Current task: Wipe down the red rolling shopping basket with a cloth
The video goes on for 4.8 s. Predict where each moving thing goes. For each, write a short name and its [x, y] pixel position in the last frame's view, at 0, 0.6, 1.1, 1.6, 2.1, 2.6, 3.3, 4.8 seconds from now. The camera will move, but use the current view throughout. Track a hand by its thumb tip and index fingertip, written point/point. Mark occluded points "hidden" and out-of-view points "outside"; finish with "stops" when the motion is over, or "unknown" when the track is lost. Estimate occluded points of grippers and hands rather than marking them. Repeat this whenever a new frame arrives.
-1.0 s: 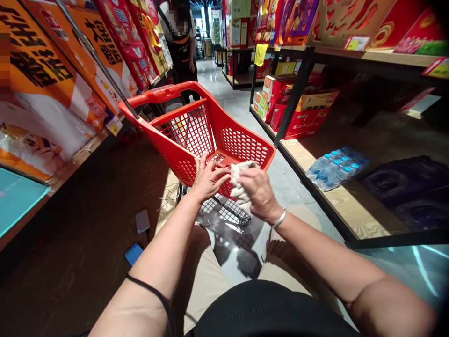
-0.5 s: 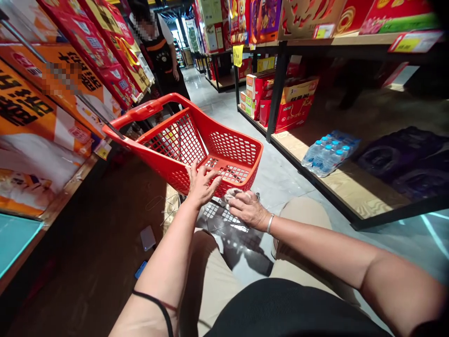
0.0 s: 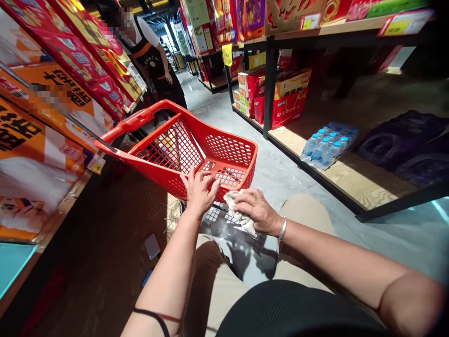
red rolling shopping basket: [188, 157] [194, 152] [196, 152] [196, 152] [194, 152] [194, 152] [194, 146] [190, 152]
off-white cloth: [239, 210] [252, 190] [257, 207] [258, 206] [240, 181] [252, 156] [237, 179] [241, 178]
left hand: [218, 183]/[218, 183] [226, 187]/[231, 180] [268, 220]/[252, 194] [249, 211]/[251, 177] [226, 186]/[229, 179] [227, 183]/[230, 186] [219, 179]/[220, 183] [209, 194]/[204, 197]
right hand: [244, 213]/[234, 210] [251, 187]/[251, 177] [251, 201]/[247, 191] [258, 195]/[242, 195] [242, 187]/[230, 176] [248, 162]/[244, 157] [238, 181]/[232, 173] [240, 182]/[236, 177]

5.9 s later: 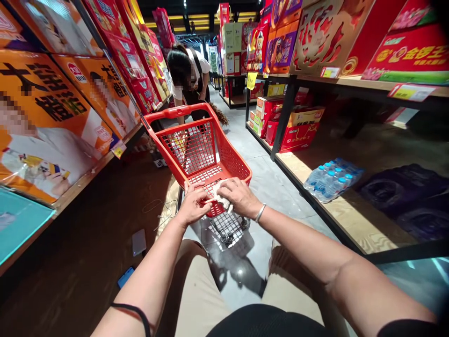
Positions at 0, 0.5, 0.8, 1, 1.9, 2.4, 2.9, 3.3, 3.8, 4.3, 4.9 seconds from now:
red rolling shopping basket: [202, 157] [204, 161] [203, 160] [204, 160] [199, 165] [198, 166] [197, 166] [197, 166] [195, 167] [200, 166] [218, 158]
off-white cloth: [222, 195] [234, 190] [225, 197] [231, 190] [232, 180] [228, 192] [232, 213] [234, 221] [229, 177] [219, 195] [216, 187]
left hand: [211, 204]/[209, 205] [209, 204]/[204, 205] [206, 210]/[216, 198] [214, 210]/[218, 195] [210, 212]/[209, 204] [205, 212]/[204, 204] [204, 210]/[204, 203] [225, 209]/[224, 192] [224, 217]/[223, 205] [214, 213]/[210, 211] [199, 191]/[200, 201]
right hand: [225, 196]/[219, 194] [236, 188]/[232, 186] [227, 195]/[225, 194] [232, 188]/[227, 187] [229, 183]/[226, 178] [226, 201]/[223, 193] [231, 219]/[227, 215] [234, 218]/[229, 214] [229, 184]/[223, 178] [221, 204]/[214, 198] [220, 193]/[212, 187]

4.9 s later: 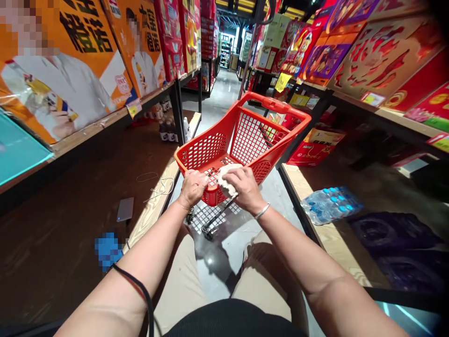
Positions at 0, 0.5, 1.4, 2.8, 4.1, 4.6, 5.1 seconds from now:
red rolling shopping basket: [239, 150] [249, 149] stops
off-white cloth: [227, 179] [243, 172] [251, 157] [223, 192] [226, 191] [236, 157] [228, 157]
left hand: [208, 178]/[206, 189] [222, 186]/[210, 189] [216, 169]/[219, 175] [221, 167]/[218, 176] [218, 172]/[221, 171] [215, 165]/[219, 158] [219, 172]/[220, 164]
right hand: [229, 186]/[223, 178] [244, 178]/[238, 169] [249, 163]/[245, 153] [227, 193]/[222, 188] [224, 194]/[224, 186] [238, 160]/[238, 156] unknown

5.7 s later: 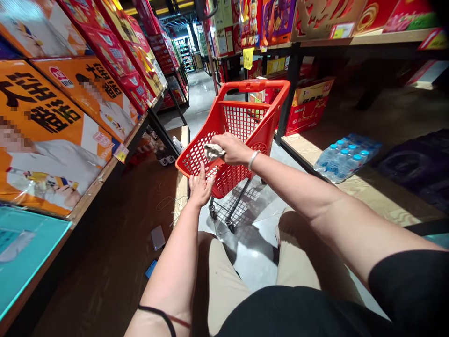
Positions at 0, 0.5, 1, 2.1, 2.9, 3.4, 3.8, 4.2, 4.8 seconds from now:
red rolling shopping basket: [234, 137] [236, 136] [235, 139] [233, 136] [229, 141] [227, 145] [224, 147] stops
off-white cloth: [213, 151] [226, 182] [232, 172] [241, 144] [246, 166] [251, 127] [234, 141] [253, 125] [241, 156]
left hand: [212, 178]/[204, 162] [223, 170]/[221, 166] [212, 173]/[211, 170] [222, 168]/[219, 151] [221, 166]/[218, 154] [217, 167]/[214, 155] [208, 164]/[208, 157] [216, 159]/[211, 147] [220, 160]/[222, 146]
right hand: [218, 156]/[213, 151] [230, 190]/[226, 191] [235, 180]/[225, 176] [241, 154]/[235, 149] [247, 167]/[242, 165] [253, 135]/[247, 128] [235, 145]/[231, 144] [252, 131]/[248, 126] [244, 166]/[237, 163]

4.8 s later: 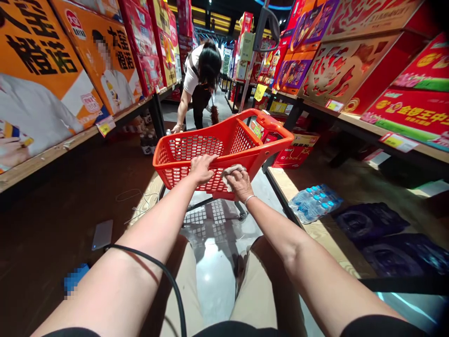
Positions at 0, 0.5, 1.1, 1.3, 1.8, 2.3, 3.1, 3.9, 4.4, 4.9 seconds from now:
red rolling shopping basket: [217, 157] [215, 161] [212, 160] [211, 160] [208, 156] [206, 161] [198, 163] stops
off-white cloth: [232, 173] [243, 165] [254, 161] [240, 182] [219, 179] [214, 161] [228, 155] [231, 167] [231, 163] [250, 158]
left hand: [212, 171]/[218, 158] [206, 172]/[213, 159] [203, 171]/[208, 158] [203, 172]/[208, 158] [199, 172]/[207, 157] [198, 174]/[206, 157] [225, 172]/[226, 152] [211, 168]/[218, 150] [212, 169]/[222, 149] [214, 170]/[222, 151]
right hand: [231, 183]/[226, 179] [245, 170]/[240, 166] [252, 169]/[249, 164] [238, 191]/[234, 186] [217, 190]/[212, 186] [214, 172]/[208, 165] [233, 151]/[230, 151] [234, 175]/[228, 169] [230, 172]/[224, 165] [246, 170]/[240, 164]

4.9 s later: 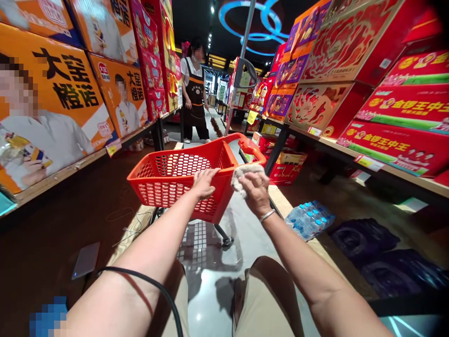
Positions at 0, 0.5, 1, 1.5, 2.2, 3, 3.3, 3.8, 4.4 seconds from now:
red rolling shopping basket: [196, 178] [197, 179] [196, 183] [200, 184] [206, 178] [212, 180] stops
off-white cloth: [245, 176] [261, 157] hidden hidden [247, 169] [233, 164] [242, 159] [221, 166] [210, 160]
left hand: [211, 187]/[219, 170] [212, 187]/[219, 172] [217, 197]/[222, 178] [221, 195]/[222, 174] [235, 184]/[234, 168] [228, 187]/[223, 166] [211, 176]/[216, 162] [203, 174]/[201, 161] [202, 173]/[200, 163]
right hand: [242, 188]/[235, 182] [265, 162]/[260, 154] unknown

